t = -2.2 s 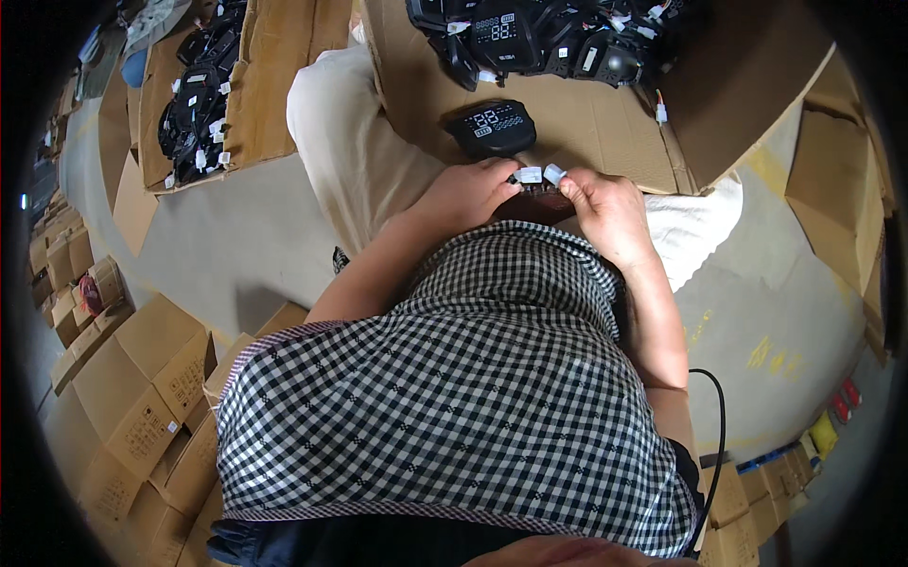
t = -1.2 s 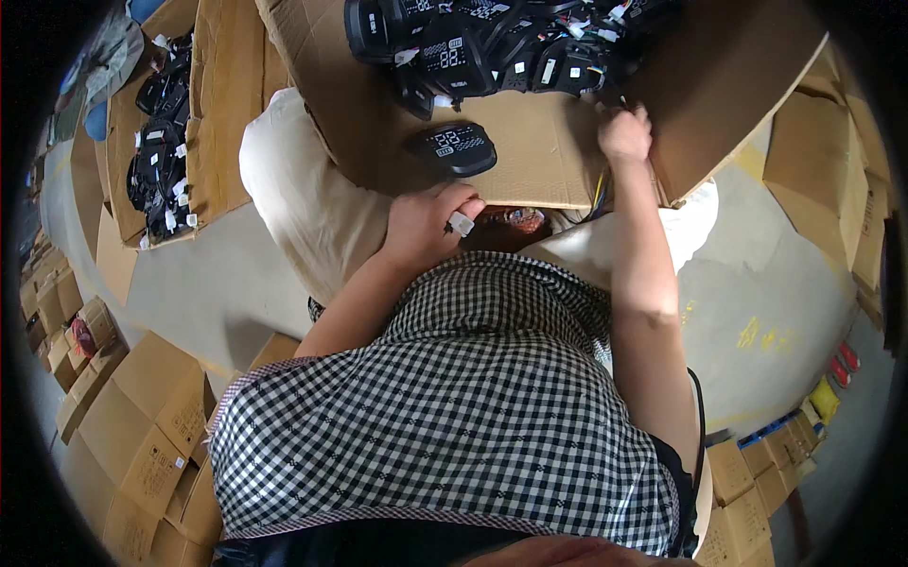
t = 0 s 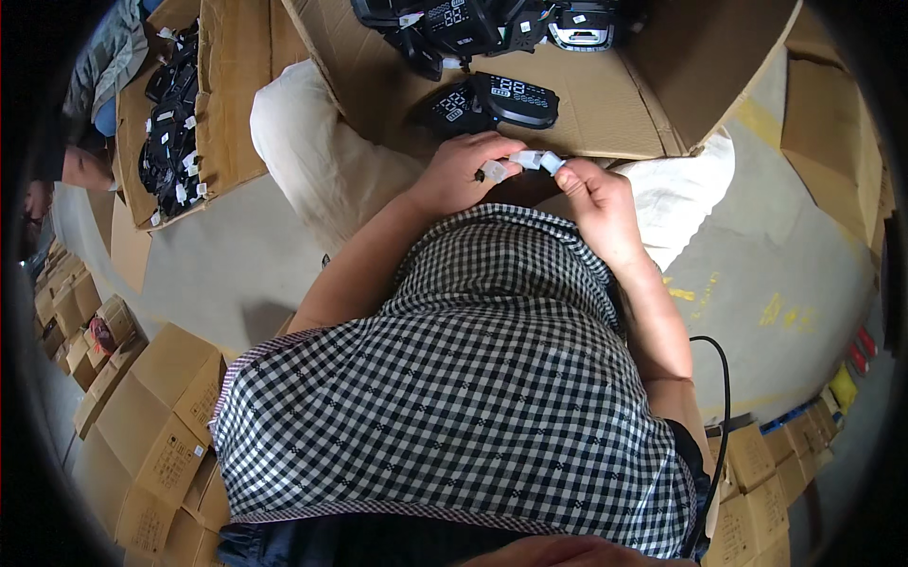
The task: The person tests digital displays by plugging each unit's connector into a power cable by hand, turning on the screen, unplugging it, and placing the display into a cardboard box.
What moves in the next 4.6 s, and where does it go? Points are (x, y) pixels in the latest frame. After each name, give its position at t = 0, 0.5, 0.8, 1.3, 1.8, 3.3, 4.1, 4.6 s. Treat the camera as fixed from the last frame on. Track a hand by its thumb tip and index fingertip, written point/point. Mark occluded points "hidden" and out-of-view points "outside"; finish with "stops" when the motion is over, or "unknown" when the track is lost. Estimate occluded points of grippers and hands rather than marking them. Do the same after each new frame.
power cable with white plug: (552, 163) (540, 172) (524, 196) (636, 45) (607, 29) (572, 148) (519, 196) (657, 43)
black digital display: (451, 109) (437, 107) (438, 118) (436, 92) (459, 110) (428, 112) (434, 113) (448, 117)
black digital display: (515, 99) (498, 91) (498, 106) (486, 62) (515, 78) (474, 80) (476, 90) (499, 82)
black digital display: (582, 27) (582, 27) (582, 27) (582, 27) (576, 37) (541, 94) (528, 113) (547, 112)
black digital display: hidden hidden hidden hidden hidden hidden (607, 38) (624, 54)
left hand: (518, 173)/(523, 152) (501, 173)/(522, 146) (506, 204)/(508, 187) (490, 148)/(486, 138) (510, 161)/(509, 154) (490, 128)/(500, 118) (503, 203)/(507, 186) (520, 187)/(511, 173)
right hand: (558, 174)/(558, 180) (557, 172)/(551, 189) (534, 192)/(531, 211) (638, 73)/(622, 77) (605, 30)/(598, 27) (568, 167)/(557, 166) (539, 201)/(537, 201) (654, 48)/(647, 45)

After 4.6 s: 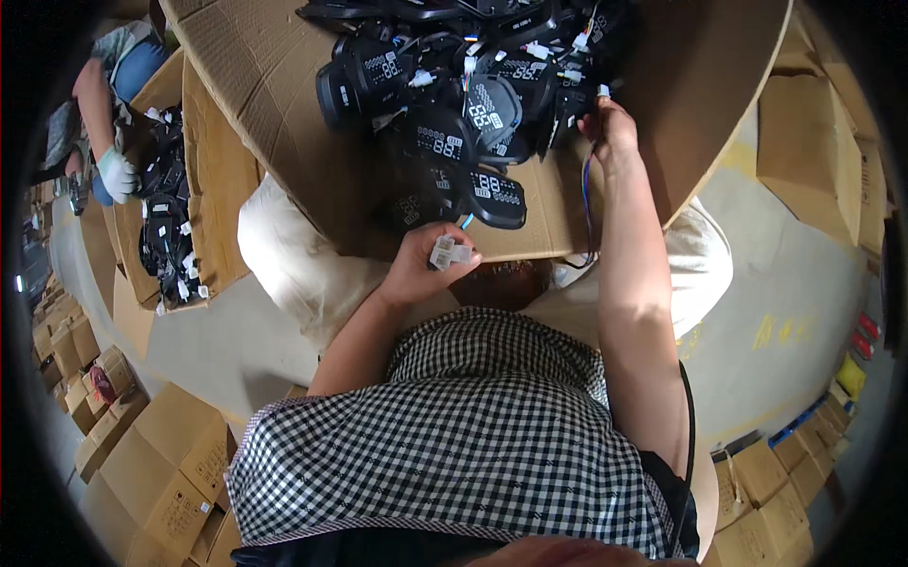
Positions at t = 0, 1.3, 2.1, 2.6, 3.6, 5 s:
power cable with white plug: (603, 94) (499, 265) (446, 123) (627, 102) (456, 114) (539, 112)
black digital display: (410, 210) (402, 206) (404, 221) (249, 333) hidden hidden
black digital display: (443, 184) (434, 180) (438, 194) (253, 312) hidden hidden
black digital display: (492, 197) (462, 182) (456, 194) (256, 270) hidden hidden
black digital display: (573, 111) (514, 190) (496, 211) (259, 232) hidden hidden
black digital display: (491, 111) (491, 111) (489, 96) (578, 131) (433, 193) (425, 199)
left hand: (477, 265)/(469, 253) (472, 271)/(485, 251) (485, 291)/(492, 272) (137, 330)/(138, 290) (378, 162)/(385, 149) (487, 274)/(474, 258)
right hand: (601, 99)/(594, 97) (504, 271)/(508, 287) (456, 128)/(458, 125) (625, 113)/(612, 106) (465, 119)/(467, 127) (540, 119)/(545, 116)

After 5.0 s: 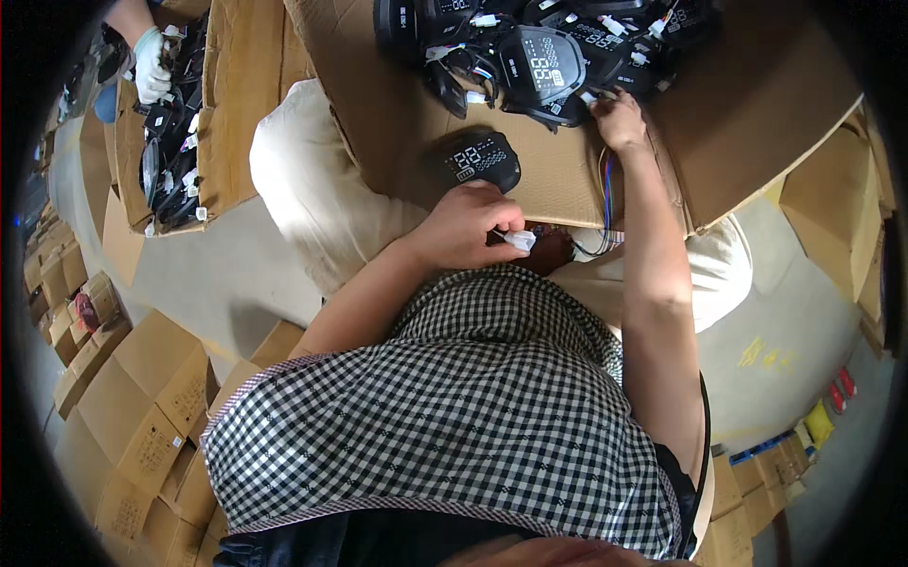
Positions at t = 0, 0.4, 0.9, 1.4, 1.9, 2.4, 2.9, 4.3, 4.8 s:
power cable with white plug: (589, 99) (546, 180) (566, 212) (531, 232) (609, 104) (584, 169) (574, 230) (610, 71) (574, 221)
black digital display: (477, 160) (465, 144) (469, 150) (465, 150) (470, 140) (468, 137) (452, 151) (472, 133) (485, 136)
black digital display: (542, 68) (532, 113) (517, 129) (526, 137) (534, 137) (524, 136) (494, 130) (509, 131) (512, 132)
black digital display: hidden hidden (536, 92) (536, 92) (547, 92) (568, 110) (557, 154) (572, 153) (538, 133)
black digital display: hidden hidden hidden hidden (589, 52) (589, 52) (589, 52) (594, 80) (527, 223)
left hand: (520, 251)/(511, 233) (519, 208)/(537, 189) (525, 217)/(540, 191) (523, 238)/(529, 216) (520, 229)/(527, 211) (517, 206)/(528, 193) (529, 218)/(550, 199) (528, 207)/(530, 197) (481, 105)/(497, 96)
right hand: (589, 106)/(593, 105) (555, 188)/(550, 197) (566, 228)/(555, 239) (558, 234)/(559, 232) (614, 124)/(613, 118) (600, 178)/(599, 177) (567, 253)/(558, 252) (603, 79)/(601, 78) (581, 226)/(574, 226)

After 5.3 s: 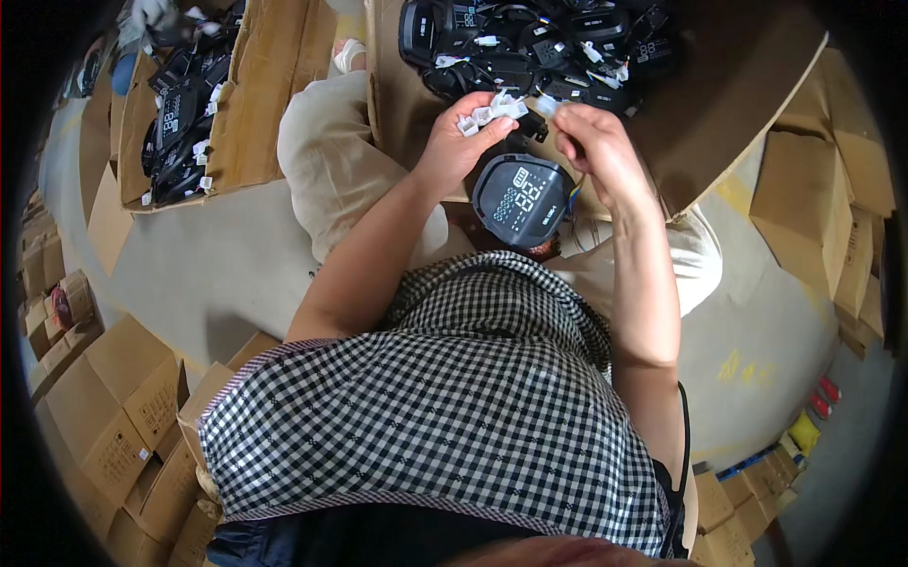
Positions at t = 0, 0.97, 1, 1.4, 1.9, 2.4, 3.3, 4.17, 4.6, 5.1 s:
power cable with white plug: (548, 105) (523, 122) (521, 123) (622, 128) (468, 134) (543, 152) (522, 168) (513, 241) (570, 160) (535, 126)
black digital display: hidden hidden hidden (337, 240) (196, 159) hidden hidden hidden hidden hidden
black digital display: hidden hidden hidden (319, 202) (197, 145) hidden hidden hidden hidden hidden
black digital display: (525, 130) (390, 148) (385, 149) (332, 163) (199, 132) hidden hidden hidden hidden hidden
black digital display: (522, 198) (509, 188) (508, 188) (304, 114) (198, 110) (189, 133) (189, 133) hidden hidden hidden
black digital display: hidden hidden hidden (502, 93) (510, 97) (511, 141) (501, 159) (489, 181) (476, 173) (483, 172)
left hand: (507, 120)/(511, 105) (504, 131)/(509, 110) (502, 130)/(507, 110) (141, 142)/(169, 108) (167, 69)/(154, 69) (420, 151)/(435, 151) (487, 224)/(497, 191) (501, 242)/(507, 235) (496, 234)/(499, 218) (511, 225)/(507, 220)
right hand: (559, 112)/(554, 132) (531, 123)/(533, 138) (534, 124)/(534, 140) (628, 133)/(616, 138) (474, 140)/(476, 138) (545, 161)/(541, 160) (530, 173)/(531, 168) (537, 243)/(531, 233) (567, 172)/(568, 175) (539, 137)/(542, 138)

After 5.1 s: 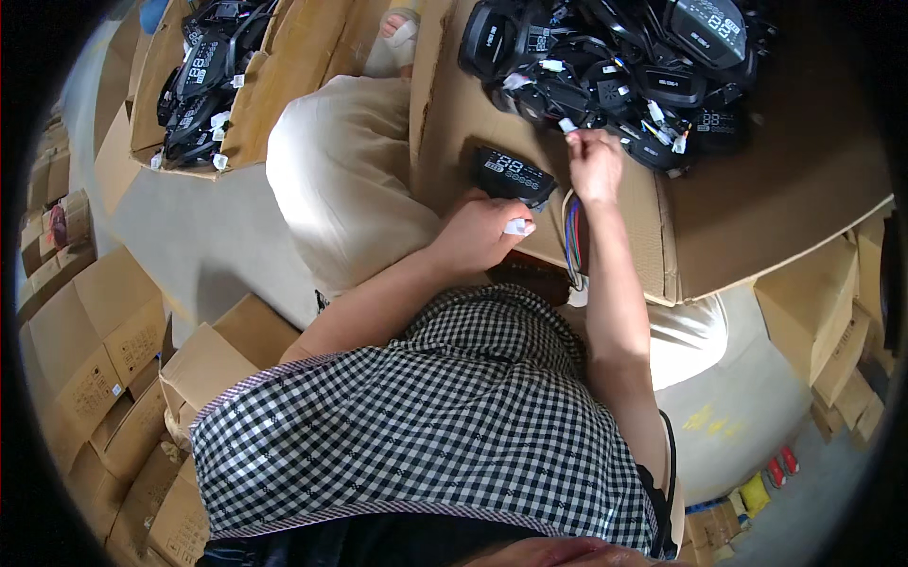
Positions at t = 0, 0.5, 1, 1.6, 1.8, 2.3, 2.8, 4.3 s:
power cable with white plug: (567, 126) (544, 280) (564, 255) (530, 277) (587, 222) (528, 118) (542, 227) (542, 263)
black digital display: (512, 174) (502, 183) (499, 183) (493, 178) (486, 171) (485, 165) (482, 169) (506, 177)
black digital display: (565, 102) (584, 217) (572, 218) (566, 216) (554, 213) (546, 197) (524, 178) (562, 213)
black digital display: hidden (553, 100) (553, 100) (553, 100) (553, 100) (545, 94) (565, 178) (568, 188)
left hand: (527, 229)/(523, 222) (530, 262)/(564, 244) (530, 250)/(543, 237) (511, 279)/(524, 266) (518, 263)/(519, 250) (530, 230)/(532, 216) (526, 228)/(539, 213) (525, 256)/(525, 248)
right hand: (570, 138)/(572, 139) (547, 285)/(535, 280) (571, 269)/(573, 269) (536, 288)/(530, 295) (590, 231)/(583, 242) (533, 129)/(535, 126) (547, 239)/(547, 235) (554, 272)/(555, 273)

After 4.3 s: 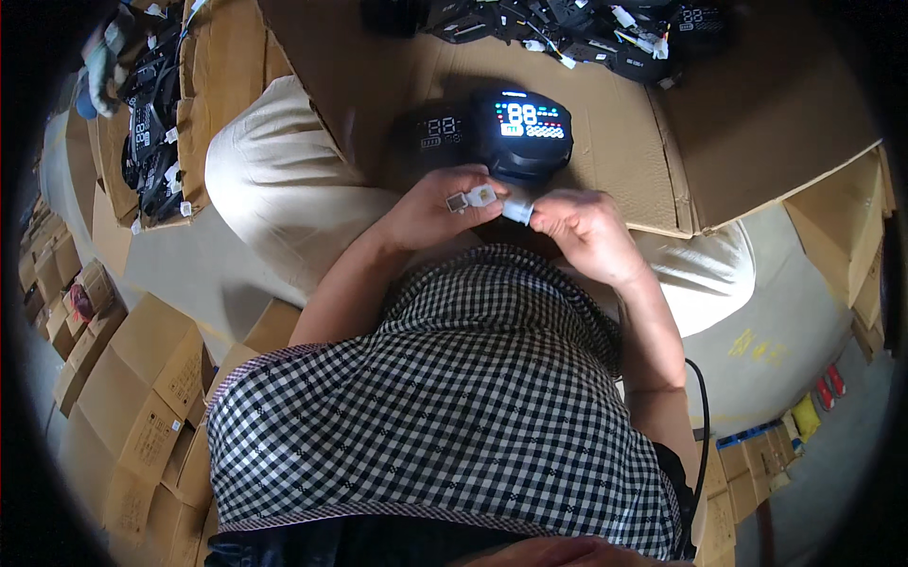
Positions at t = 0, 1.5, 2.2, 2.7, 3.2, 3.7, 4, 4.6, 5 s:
power cable with white plug: (522, 213) (534, 79) (534, 194) (556, 186) (514, 200) (534, 184) (651, 176) (425, 74) (522, 152)
black digital display: (438, 132) (441, 131) (436, 118) (429, 107) (425, 115) (400, 120) (236, 289) hidden hidden
black digital display: (514, 153) (515, 151) hidden hidden hidden hidden (228, 225) hidden hidden
black digital display: (526, 125) (513, 116) (502, 101) (492, 92) (483, 103) (466, 108) (237, 151) hidden hidden
black digital display: hidden (571, 48) (559, 123) (546, 113) (536, 126) (525, 126) (280, 84) (155, 130) (112, 156)
left hand: (500, 209)/(504, 200) (511, 200)/(502, 192) (508, 191)/(528, 165) (496, 173)/(511, 149) (489, 206)/(502, 184) (477, 199)/(486, 171) (95, 207)/(117, 158) (177, 90)/(158, 78) (403, 92)/(400, 62)
right hand: (537, 219)/(540, 220) (532, 84)/(543, 78) (533, 223)/(535, 215) (565, 200)/(563, 196) (552, 212)/(546, 193) (559, 199)/(558, 195) (646, 183)/(634, 188) (431, 76)/(433, 73) (455, 105)/(450, 96)

